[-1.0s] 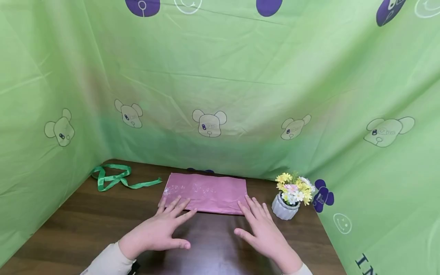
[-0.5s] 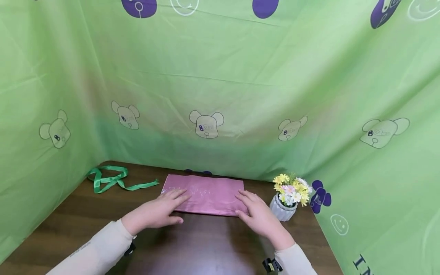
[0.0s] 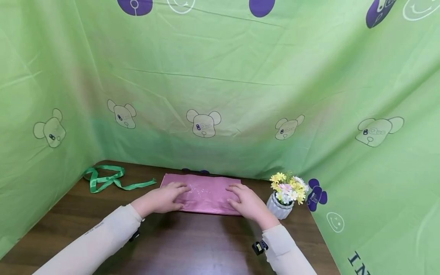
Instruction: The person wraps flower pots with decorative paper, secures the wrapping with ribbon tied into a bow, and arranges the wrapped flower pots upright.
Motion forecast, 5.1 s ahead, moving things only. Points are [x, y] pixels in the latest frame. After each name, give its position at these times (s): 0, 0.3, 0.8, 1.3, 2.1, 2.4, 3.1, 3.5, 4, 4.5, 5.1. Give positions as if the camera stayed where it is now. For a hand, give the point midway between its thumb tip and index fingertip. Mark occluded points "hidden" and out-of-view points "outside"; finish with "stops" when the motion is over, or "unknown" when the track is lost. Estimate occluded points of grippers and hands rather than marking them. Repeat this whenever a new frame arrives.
pink wrapping paper: [201, 193] [201, 194] [201, 195] [200, 196] [203, 197] [205, 200] [207, 207] [208, 214] [211, 218] [210, 219] [207, 225]
left hand: [191, 199] [192, 197] [190, 208] [191, 210] [191, 212] [191, 213] [192, 215] [194, 218] [197, 221] [196, 222] [193, 223]
right hand: [231, 196] [227, 197] [224, 209] [224, 212] [223, 222] [223, 227] [219, 245] [215, 257] [211, 271] [213, 253] [223, 218]

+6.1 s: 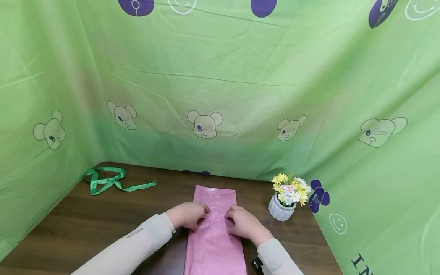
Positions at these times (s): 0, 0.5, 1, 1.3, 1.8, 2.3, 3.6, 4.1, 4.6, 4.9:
pink wrapping paper: [215, 230] [226, 233] [226, 234] [226, 233] [226, 234] [226, 235] [224, 233] [225, 235] [228, 236] [229, 235]
left hand: [201, 229] [213, 232] [216, 229] [217, 228] [218, 228] [217, 228] [217, 228] [235, 214] [232, 214] [222, 208]
right hand: [231, 228] [242, 232] [242, 232] [249, 228] [257, 237] [255, 243] [245, 230] [242, 232] [241, 236] [244, 240]

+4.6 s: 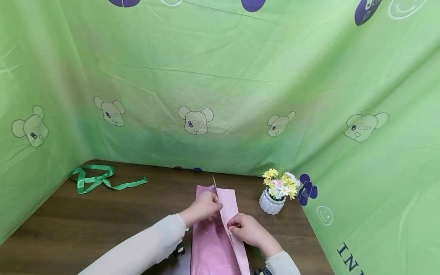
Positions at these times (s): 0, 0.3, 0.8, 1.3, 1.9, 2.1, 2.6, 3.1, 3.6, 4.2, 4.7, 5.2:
pink wrapping paper: [220, 231] [221, 230] [213, 229] [201, 228] [195, 229] stops
left hand: [224, 210] [214, 204] [190, 201] [169, 199] [154, 208] [153, 213] [151, 216] [151, 212] [151, 214] [157, 220] [158, 232] [159, 228]

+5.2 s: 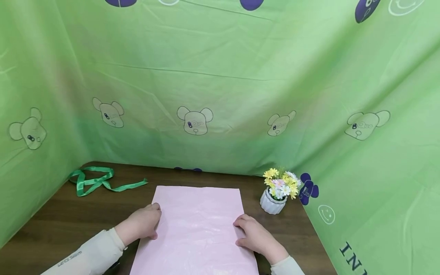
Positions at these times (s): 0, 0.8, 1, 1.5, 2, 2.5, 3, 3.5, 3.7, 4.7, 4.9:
white pot of flowers: [276, 192] [276, 192] [276, 192] [276, 192] [276, 192] [277, 193] [277, 193] [277, 193] [277, 192] [266, 186] [257, 184]
right hand: [239, 236] [241, 231] [245, 226] [269, 218] [290, 207] [283, 198] [282, 196] [282, 196] [282, 196] [269, 189] [260, 188]

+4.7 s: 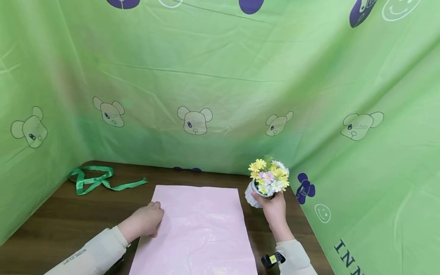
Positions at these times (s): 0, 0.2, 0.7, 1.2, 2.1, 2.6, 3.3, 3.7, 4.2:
white pot of flowers: [264, 185] [256, 183] [234, 187] [219, 194] [211, 202] [211, 202] [211, 203] [213, 201] [221, 196]
left hand: [159, 229] [159, 229] [159, 229] [159, 229] [160, 229] [162, 226] [200, 214] [207, 218] [213, 208]
right hand: [267, 188] [258, 187] [237, 191] [221, 199] [212, 207] [212, 207] [211, 208] [213, 207] [221, 198]

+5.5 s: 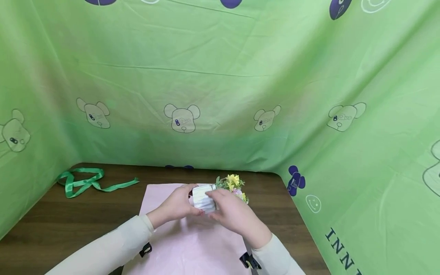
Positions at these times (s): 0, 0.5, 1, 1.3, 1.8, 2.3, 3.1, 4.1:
white pot of flowers: [218, 196] [220, 198] [222, 199] [223, 201] [223, 205] [223, 207] stops
left hand: [205, 201] [207, 202] [210, 205] [212, 208] [212, 212] [212, 215] [213, 214] [152, 217]

